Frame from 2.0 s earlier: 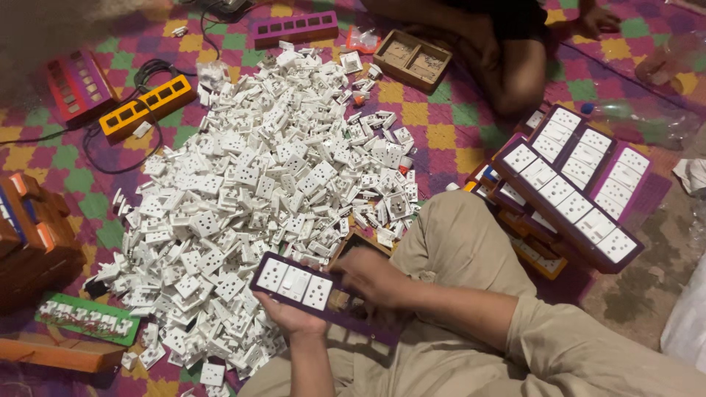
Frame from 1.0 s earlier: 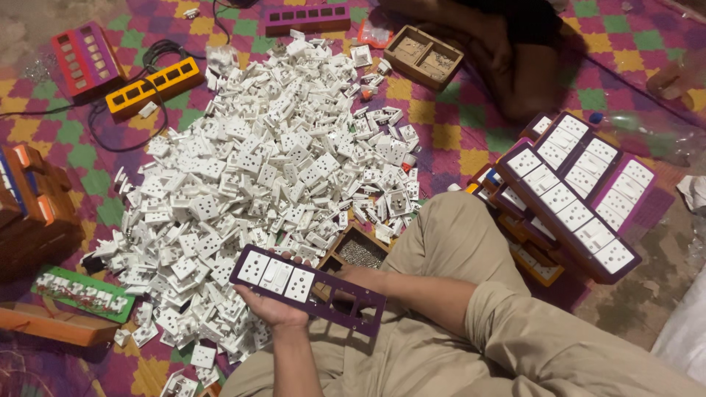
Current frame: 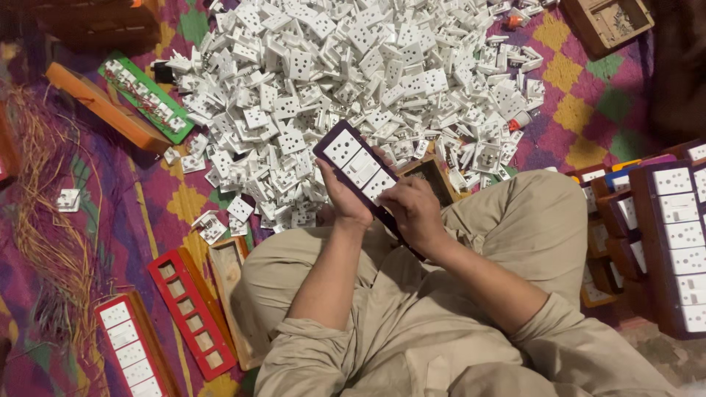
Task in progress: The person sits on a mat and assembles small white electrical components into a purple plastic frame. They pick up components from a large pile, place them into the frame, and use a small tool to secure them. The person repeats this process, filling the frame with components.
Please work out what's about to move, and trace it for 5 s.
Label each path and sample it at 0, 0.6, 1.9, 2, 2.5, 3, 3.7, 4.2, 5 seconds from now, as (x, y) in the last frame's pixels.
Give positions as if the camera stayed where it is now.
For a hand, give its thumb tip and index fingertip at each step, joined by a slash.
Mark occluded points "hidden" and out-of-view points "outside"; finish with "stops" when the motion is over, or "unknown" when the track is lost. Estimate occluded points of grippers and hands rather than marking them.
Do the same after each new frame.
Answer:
dark purple switchboard frame with three white components: (381, 193) (376, 190) (381, 190) (382, 187) (381, 185) (379, 196) (371, 175) (345, 188) (353, 183)
left hand: (314, 159)/(362, 138) (312, 158)/(353, 139) (316, 161)/(359, 144) (316, 161)/(360, 142) (311, 163)/(356, 139) (305, 160)/(354, 138) (365, 164)/(363, 152) (336, 171)/(342, 163) (341, 166)/(348, 156)
right hand: (387, 201)/(385, 195) (376, 203)/(374, 194) (377, 207)/(375, 200) (377, 207)/(375, 200) (383, 215)/(375, 192) (408, 211)/(404, 208) (395, 203)/(391, 192) (406, 201)/(407, 198) (410, 192)/(407, 183)

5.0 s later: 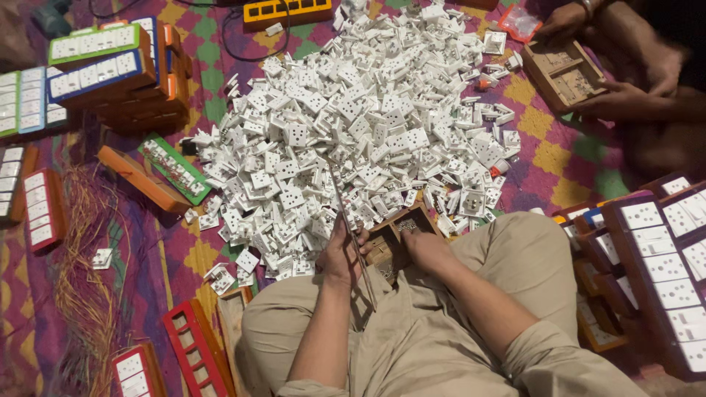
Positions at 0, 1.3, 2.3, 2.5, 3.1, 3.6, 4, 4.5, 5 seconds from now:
dark purple switchboard frame with three white components: (352, 235) (365, 245) (374, 253) (374, 253) (373, 253) (373, 249) (374, 251) stops
left hand: (341, 220)/(347, 210) (353, 227)/(367, 226) (370, 237)/(377, 220) stops
right hand: (408, 241)/(406, 232) (401, 222)/(397, 214) (382, 241)/(385, 235) stops

